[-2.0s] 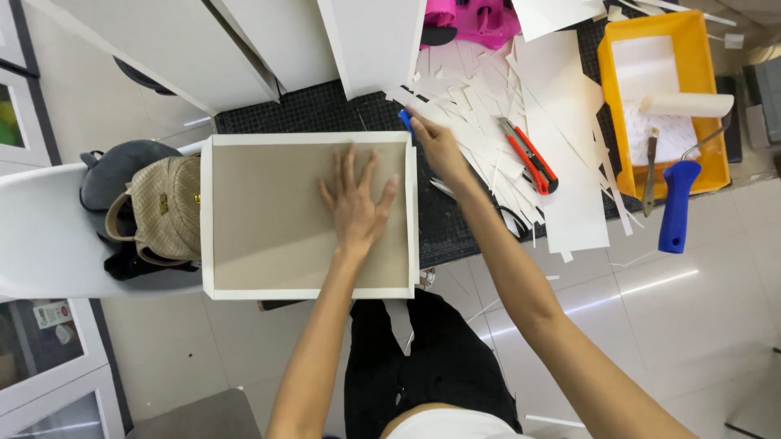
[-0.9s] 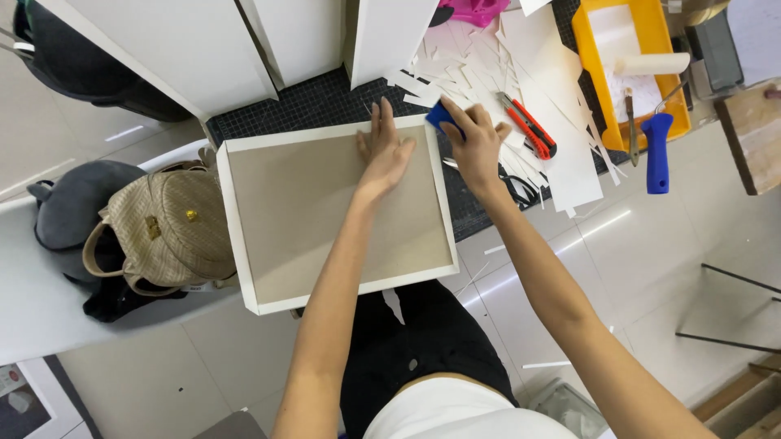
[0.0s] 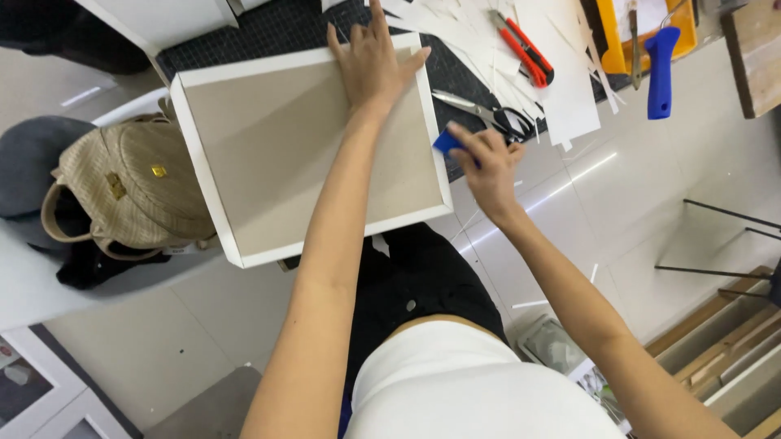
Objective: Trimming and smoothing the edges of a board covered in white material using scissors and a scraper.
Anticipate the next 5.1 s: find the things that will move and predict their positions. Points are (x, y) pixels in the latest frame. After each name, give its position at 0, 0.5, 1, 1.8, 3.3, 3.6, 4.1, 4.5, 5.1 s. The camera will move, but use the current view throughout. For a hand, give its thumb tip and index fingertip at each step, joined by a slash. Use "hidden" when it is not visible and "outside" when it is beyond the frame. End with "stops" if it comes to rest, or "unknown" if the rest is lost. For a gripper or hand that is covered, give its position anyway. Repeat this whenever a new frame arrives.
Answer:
blue scraper with black felt edge: (448, 143) (451, 183) (447, 175) (470, 168) (434, 6) outside (494, 5) (495, 41) (511, 83)
left hand: (431, 48)/outside (432, 49)/(379, 2) (408, 32)/outside (408, 28)/(388, 27) (410, 29)/(405, 28) (407, 29)/(403, 28) (398, 40)/(401, 5) (409, 40)/outside (429, 12)/outside
right hand: (453, 156)/(449, 137) (460, 188)/(458, 172) (457, 170)/(443, 166) (465, 167)/(475, 147) (427, 5)/outside outside outside (500, 32)/(493, 35) (518, 72)/(508, 65)

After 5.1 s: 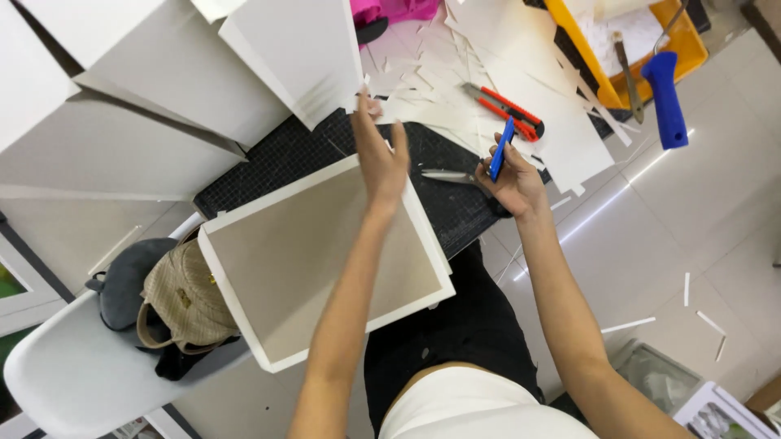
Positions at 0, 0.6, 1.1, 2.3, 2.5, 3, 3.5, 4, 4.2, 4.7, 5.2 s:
blue scraper with black felt edge: (502, 149) (517, 99) (512, 97) outside outside outside outside outside outside outside (487, 80)
dark grey cloth: hidden hidden hidden outside outside outside outside outside outside outside (436, 28)
left hand: (399, 121)/(367, 92) (450, 152)/(440, 158) (450, 152)/(439, 160) (489, 105)/(470, 103) outside outside outside outside outside (506, 24)/(503, 13) (368, 123)/(363, 114)
right hand: (506, 139)/(496, 132) (516, 92)/(505, 93) (512, 90)/(498, 92) outside outside outside outside outside outside outside (504, 87)/(493, 78)

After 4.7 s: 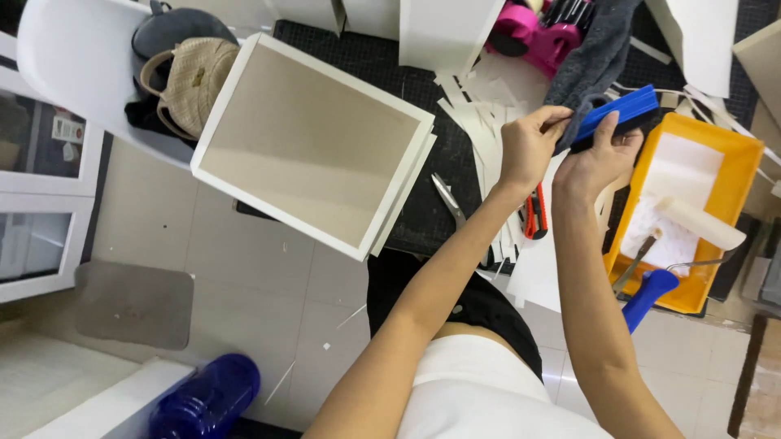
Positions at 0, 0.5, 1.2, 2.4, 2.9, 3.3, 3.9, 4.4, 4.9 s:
blue scraper with black felt edge: (616, 115) (517, 139) (439, 110) (352, 253) (374, 266) (392, 266) (389, 248) (367, 283) (381, 276)
dark grey cloth: (592, 61) (519, 101) stops
left hand: (568, 119)/(573, 109) (415, 79)/(419, 70) (380, 60)/(372, 60) (375, 68)/(377, 45) (413, 105)/(413, 90) (414, 107)/(420, 102) stops
right hand: (617, 111)/(619, 118) (522, 156)/(521, 141) (436, 97)/(442, 92) (360, 256)/(365, 237) (368, 261)/(384, 264) (390, 260)/(419, 261) (387, 258)/(404, 250) (369, 283)/(367, 281) (375, 275)/(374, 276)

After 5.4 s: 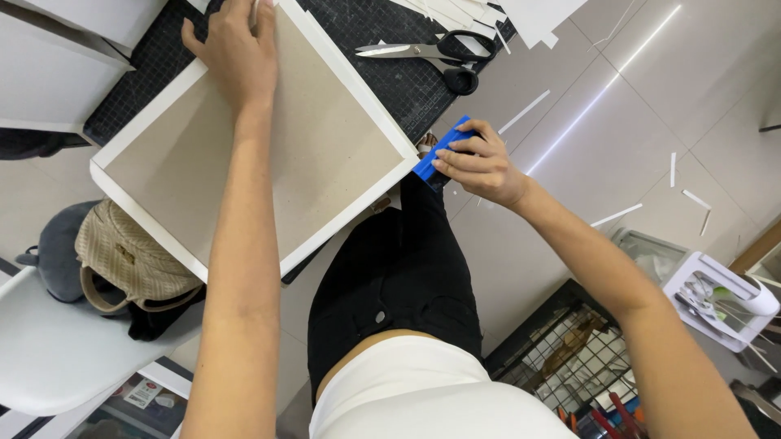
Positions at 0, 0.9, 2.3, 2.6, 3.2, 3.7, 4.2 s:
cardboard box with white-covered edges: (255, 159) (255, 159) (272, 133) (275, 157) (243, 152) (235, 142) (235, 142)
blue scraper with black felt edge: (444, 151) (435, 162) (414, 202) (393, 228) (243, 22) outside (396, 175)
left hand: (259, 4)/(265, 5) (258, 5)/(263, 9) outside/(235, 3) (169, 103)/(169, 132) (262, 255)/(283, 267) (288, 36)/outside (294, 32)/outside
right hand: (434, 164)/(436, 161) (445, 169)/(443, 156) (414, 205)/(410, 191) (351, 194)/(352, 217) outside (318, 0)/outside (396, 181)/(391, 150)

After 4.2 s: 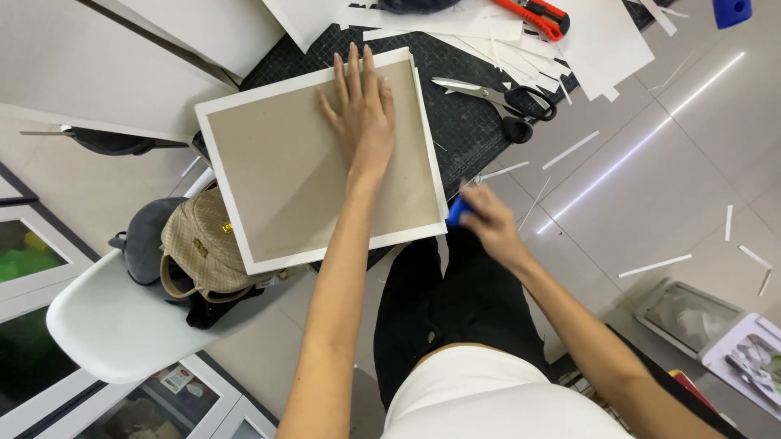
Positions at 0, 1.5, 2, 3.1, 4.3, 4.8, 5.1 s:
blue scraper with black felt edge: (459, 210) (407, 48) (409, 73) (436, 161) (432, 98) (406, 28) (405, 9)
left hand: (386, 81)/(365, 48) (424, 87)/(361, 53) (411, 103)/(363, 51) (376, 75)/(372, 49) (374, 78)/(371, 51) (362, 67)/(366, 41) (363, 68)/(366, 41)
right hand: (458, 215)/(457, 187) (404, 24)/(394, 28) (412, 83)/(396, 64) (433, 182)/(418, 169) (428, 100)/(413, 102) (400, 51)/(388, 47) (411, 26)/(397, 6)

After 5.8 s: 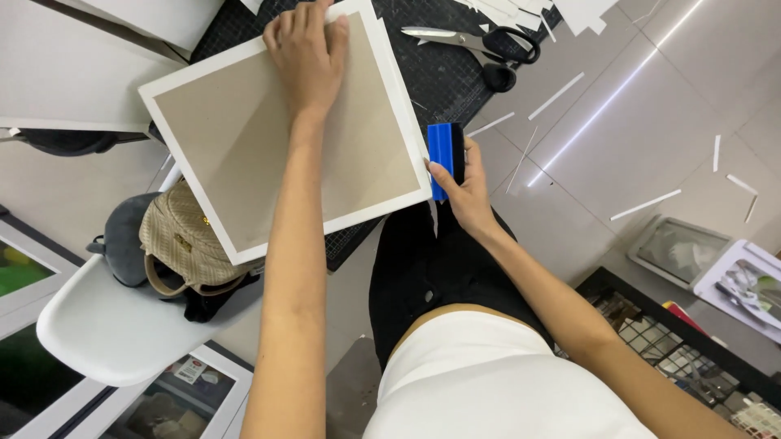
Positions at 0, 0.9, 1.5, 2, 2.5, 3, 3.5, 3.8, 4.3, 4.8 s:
blue scraper with black felt edge: (445, 159) (416, 87) outside outside outside outside outside outside outside outside
right hand: (433, 164)/(446, 138) (404, 93)/(429, 54) outside outside outside outside (384, 19)/outside (375, 22)/outside outside outside

